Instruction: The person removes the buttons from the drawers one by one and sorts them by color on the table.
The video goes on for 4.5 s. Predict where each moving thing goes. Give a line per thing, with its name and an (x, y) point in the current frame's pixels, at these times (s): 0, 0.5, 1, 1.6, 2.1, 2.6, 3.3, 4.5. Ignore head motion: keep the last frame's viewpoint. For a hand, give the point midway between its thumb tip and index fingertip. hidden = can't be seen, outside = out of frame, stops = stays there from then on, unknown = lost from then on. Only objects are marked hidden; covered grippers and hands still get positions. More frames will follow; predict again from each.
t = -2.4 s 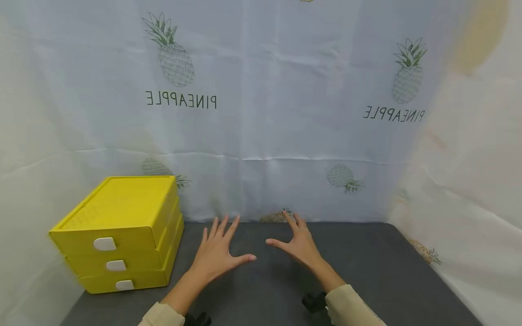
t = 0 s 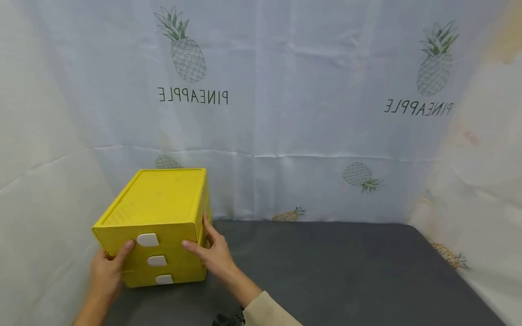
yellow three-drawer cabinet: (158, 227) (196, 218) (232, 213) (273, 211) (286, 216) (288, 219) stops
yellow drawer with white handle: (147, 237) (190, 226) (230, 218) (274, 216) (287, 221) (289, 225) stops
left hand: (124, 243) (167, 230) (206, 224) (248, 220) (256, 217) (256, 219) (255, 219) (286, 227)
right hand: (192, 227) (230, 218) (264, 214) (302, 218) (313, 223) (316, 226) (317, 224) (326, 204)

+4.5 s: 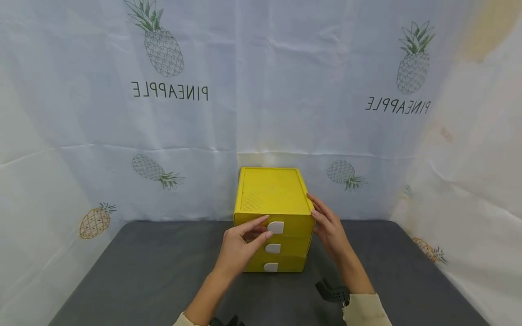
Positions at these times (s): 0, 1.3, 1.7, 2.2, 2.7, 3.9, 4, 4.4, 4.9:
yellow drawer with white handle: (275, 225) (275, 226) (276, 231) (277, 236) (278, 242) (278, 250) stops
pink dome button: hidden hidden (294, 233) (294, 233) (294, 233) (294, 233) (294, 233) (294, 233) (297, 255)
left hand: (271, 228) (273, 234) (275, 241) (277, 254) (277, 267) (278, 252) (283, 246) (300, 244) (302, 249)

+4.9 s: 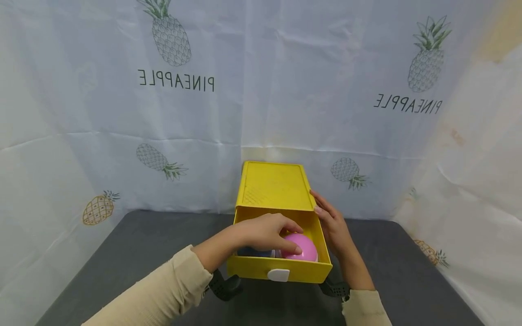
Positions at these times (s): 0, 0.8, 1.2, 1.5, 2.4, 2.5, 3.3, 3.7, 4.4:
pink dome button: (299, 249) (295, 244) (281, 225) (249, 203) (198, 208) (199, 211) (209, 234) (209, 237) (212, 228)
left hand: (303, 246) (306, 247) (290, 221) (249, 200) (193, 202) (194, 204) (206, 229) (207, 232) (215, 227)

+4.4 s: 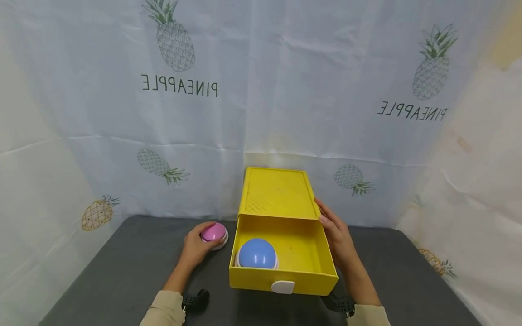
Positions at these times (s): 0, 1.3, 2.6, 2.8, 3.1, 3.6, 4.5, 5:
pink dome button: (214, 235) (217, 225) hidden hidden hidden hidden hidden (215, 223)
blue dome button: (257, 255) (257, 255) (257, 255) (257, 255) (259, 254) (270, 255) (274, 254) (276, 253)
left hand: (216, 233) (216, 222) (267, 239) (272, 244) (275, 250) (278, 256) (285, 255) (289, 253)

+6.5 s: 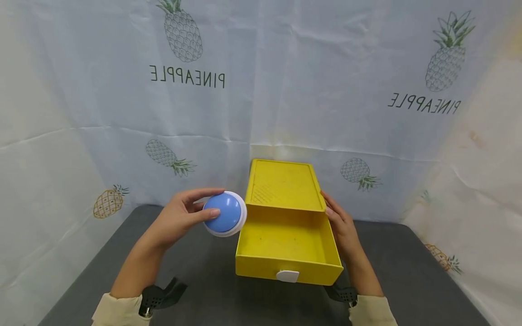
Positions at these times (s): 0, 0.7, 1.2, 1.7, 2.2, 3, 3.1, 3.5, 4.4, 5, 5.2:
blue dome button: (224, 214) (213, 229) (213, 237) (212, 239) (211, 239) (218, 235) stops
left hand: (220, 205) (210, 221) (210, 229) (209, 231) (212, 236) (217, 233) (218, 233) (217, 234) (218, 221) (264, 269) (276, 272)

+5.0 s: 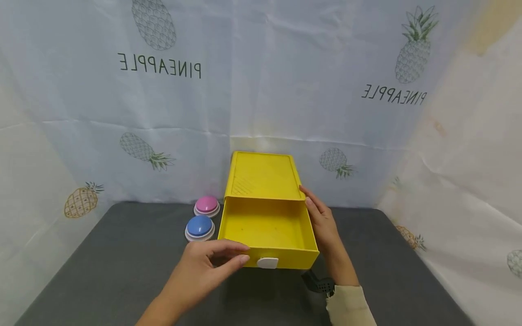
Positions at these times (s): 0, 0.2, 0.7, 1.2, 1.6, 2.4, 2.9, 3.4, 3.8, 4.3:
yellow drawer with white handle: (267, 233) (267, 233) (268, 232) (268, 230) (266, 229) (265, 217) (265, 210) stops
left hand: (246, 259) (257, 261) (264, 267) (269, 260) (266, 254) (264, 227) (263, 213) (259, 214) (257, 230) (264, 234)
right hand: (305, 194) (306, 194) (306, 193) (306, 193) (305, 192) (304, 193) (302, 195) (294, 197) stops

